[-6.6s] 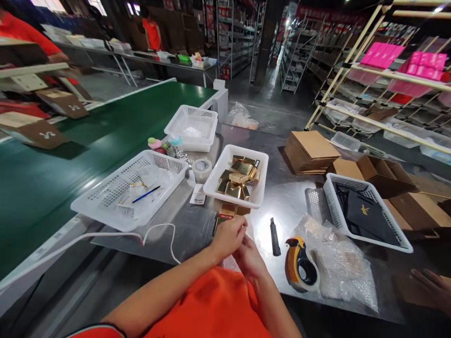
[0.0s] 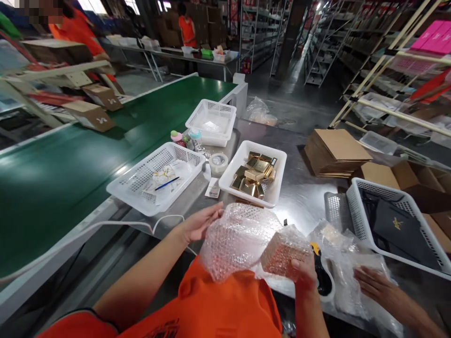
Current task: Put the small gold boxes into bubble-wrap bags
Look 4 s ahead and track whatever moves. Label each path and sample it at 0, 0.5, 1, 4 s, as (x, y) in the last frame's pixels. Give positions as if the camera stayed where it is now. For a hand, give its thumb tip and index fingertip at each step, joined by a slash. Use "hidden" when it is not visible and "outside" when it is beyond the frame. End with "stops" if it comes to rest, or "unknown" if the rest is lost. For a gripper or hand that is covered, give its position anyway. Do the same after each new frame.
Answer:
gold box in bubble wrap: (285, 256) (283, 258) (281, 260) (251, 230)
clear bubble-wrap bag: (236, 241) (233, 243) (233, 252) (239, 225)
left hand: (228, 208)/(228, 214) (229, 218)/(229, 213) (229, 227)/(235, 224) unknown

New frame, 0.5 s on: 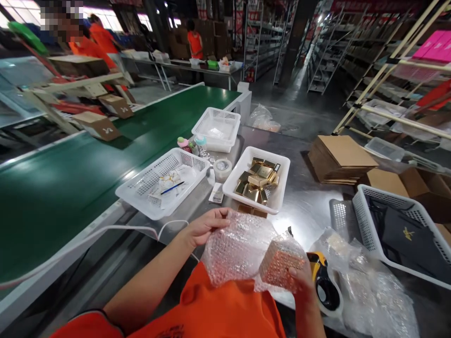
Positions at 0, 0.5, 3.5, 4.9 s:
gold box in bubble wrap: (286, 266) (283, 267) (253, 236) (273, 244)
clear bubble-wrap bag: (236, 249) (235, 257) (241, 231) (267, 241)
left hand: (232, 224)/(232, 219) (232, 233)/(238, 229) unknown

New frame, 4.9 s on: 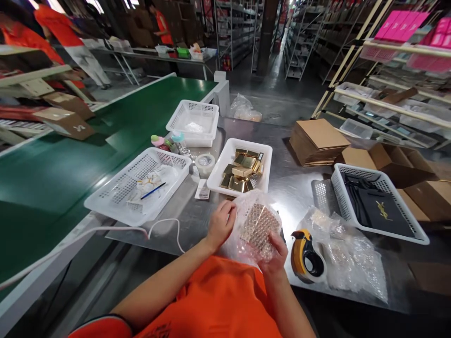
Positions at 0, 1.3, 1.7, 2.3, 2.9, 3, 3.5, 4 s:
gold box in bubble wrap: (259, 228) (254, 223) (245, 234) (231, 237) (324, 226) (331, 217) (324, 223) (324, 223)
clear bubble-wrap bag: (254, 226) (250, 226) (239, 234) (228, 236) (321, 226) (329, 218) (320, 224) (320, 224)
left hand: (234, 209)/(238, 211) (231, 217)/(214, 202) (234, 224)/(234, 229) (229, 214)/(228, 217) (236, 222)/(235, 225) (238, 223)/(237, 228) (243, 238)/(239, 244) (192, 289)/(192, 287)
right hand: (267, 230)/(262, 225) (254, 214)/(249, 211) (252, 217)/(244, 220) (225, 262)/(247, 210) (330, 222)/(323, 214) (336, 223)/(329, 217) (329, 279)/(328, 273) outside

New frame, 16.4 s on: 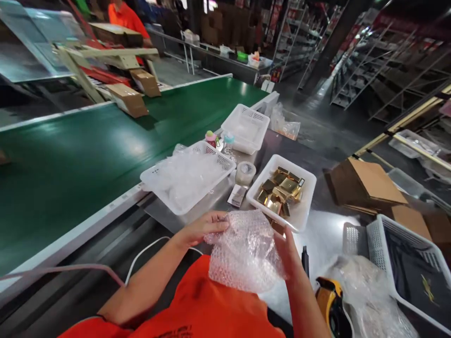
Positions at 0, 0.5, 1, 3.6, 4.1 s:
clear bubble-wrap bag: (245, 250) (243, 243) (236, 245) hidden hidden
left hand: (233, 227)/(234, 230) (237, 226)/(229, 234) (237, 235)/(232, 244) unknown
right hand: (276, 224)/(255, 231) (236, 240)/(244, 246) (244, 236)/(242, 253) unknown

